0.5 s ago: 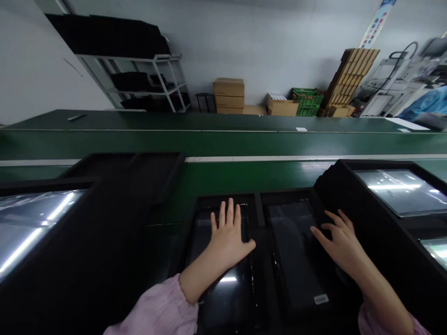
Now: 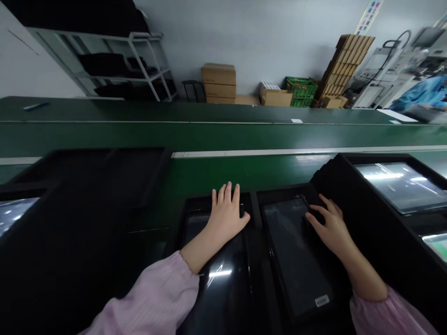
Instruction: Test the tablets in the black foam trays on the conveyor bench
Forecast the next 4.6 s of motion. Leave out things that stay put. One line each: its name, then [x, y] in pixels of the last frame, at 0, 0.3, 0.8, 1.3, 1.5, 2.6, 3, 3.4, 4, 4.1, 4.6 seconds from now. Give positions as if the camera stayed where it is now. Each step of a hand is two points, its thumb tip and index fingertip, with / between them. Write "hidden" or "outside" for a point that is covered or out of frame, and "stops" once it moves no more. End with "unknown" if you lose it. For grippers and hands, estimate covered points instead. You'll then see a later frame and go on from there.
black foam tray with two tablets: [260, 261] [260, 261] [261, 264] [259, 261] [256, 251] [259, 249] [258, 251] [257, 250] [255, 246] stops
left hand: [242, 210]/[237, 185] [243, 211]/[238, 188] [175, 234]/[170, 219] [172, 250]/[169, 245] [181, 237]/[179, 229] [175, 251]/[171, 239] [181, 252]/[173, 238] [191, 240]/[168, 225] [178, 247]/[172, 233] [180, 250]/[170, 234] [181, 256]/[172, 235]
right hand: [305, 211]/[306, 208] [302, 212]/[305, 205] [323, 227]/[324, 215] [314, 222]/[315, 208] [306, 217]/[307, 207] [320, 224]/[321, 230] [330, 245]/[327, 244] [319, 237]/[307, 232] [317, 235]/[308, 226] [318, 235]/[309, 228] [321, 242]/[310, 244]

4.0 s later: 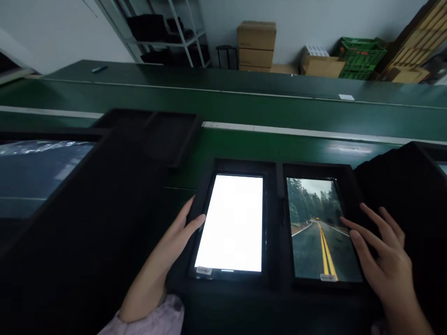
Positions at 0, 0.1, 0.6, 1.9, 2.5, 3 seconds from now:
left hand: [203, 208]/[198, 194] [205, 211]/[197, 195] [205, 217]/[198, 196] [211, 225]/[185, 204] [200, 248]/[190, 214] [201, 249]/[190, 214]
right hand: [353, 234]/[340, 221] [353, 234]/[341, 224] [358, 243]/[341, 241] [340, 257]/[327, 244] [314, 272]/[300, 272] [323, 268]/[306, 269]

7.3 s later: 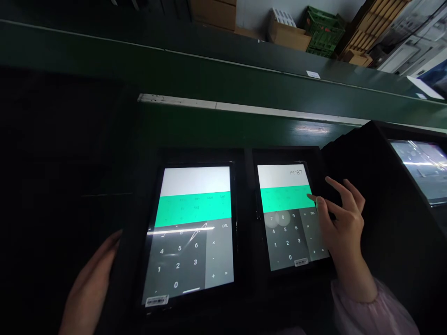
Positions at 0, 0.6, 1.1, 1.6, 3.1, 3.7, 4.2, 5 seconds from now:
left hand: [126, 235]/[136, 232] [127, 238]/[132, 226] [121, 250]/[142, 231] [124, 260]/[143, 235] [146, 231]/[148, 209] [147, 219]/[148, 205] [167, 194]/[155, 180] [162, 196]/[152, 184]
right hand: [318, 197]/[306, 196] [311, 199]/[298, 198] [250, 226]/[237, 217] [230, 218]/[219, 213] [232, 216]/[222, 214] [286, 197]/[277, 186] [300, 192]/[285, 188] [298, 190]/[284, 190]

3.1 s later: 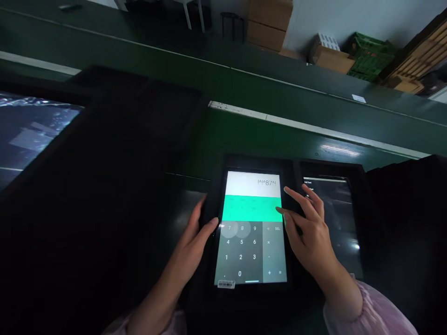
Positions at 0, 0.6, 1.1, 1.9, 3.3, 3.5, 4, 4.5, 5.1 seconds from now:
left hand: [214, 210]/[208, 193] [214, 201]/[209, 191] [231, 184]/[217, 171] [229, 185]/[215, 174] [227, 191]/[217, 172] [236, 191]/[219, 169] [229, 181]/[216, 163] [225, 182]/[216, 170] [223, 183]/[214, 171]
right hand: [284, 215]/[272, 212] [335, 210]/[322, 198] [353, 209]/[332, 202] [350, 207]/[331, 204] [345, 209]/[329, 208] [347, 209]/[331, 206] [349, 207]/[331, 201] [341, 200]/[324, 188] [346, 203]/[327, 201]

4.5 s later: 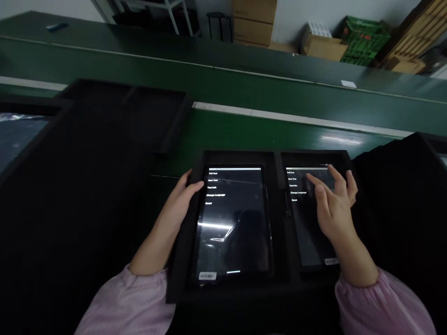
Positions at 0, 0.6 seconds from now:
right hand: [319, 187]/[307, 177] [322, 189]/[307, 190]

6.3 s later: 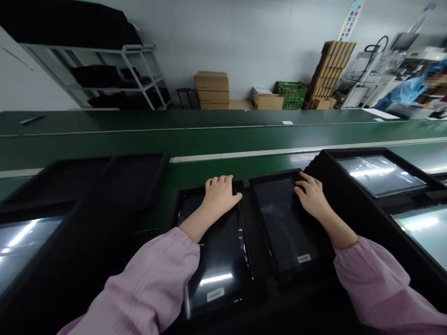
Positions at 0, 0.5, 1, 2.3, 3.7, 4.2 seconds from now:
black foam tray with two tablets: [257, 234] [258, 239] [260, 245] [250, 236] stops
left hand: [237, 191]/[232, 177] [171, 246]/[169, 243] [166, 253]/[161, 245] [170, 258]/[150, 247] [207, 286]/[170, 249] [193, 252]/[159, 237]
right hand: [291, 186]/[293, 183] [326, 216]/[324, 212] unknown

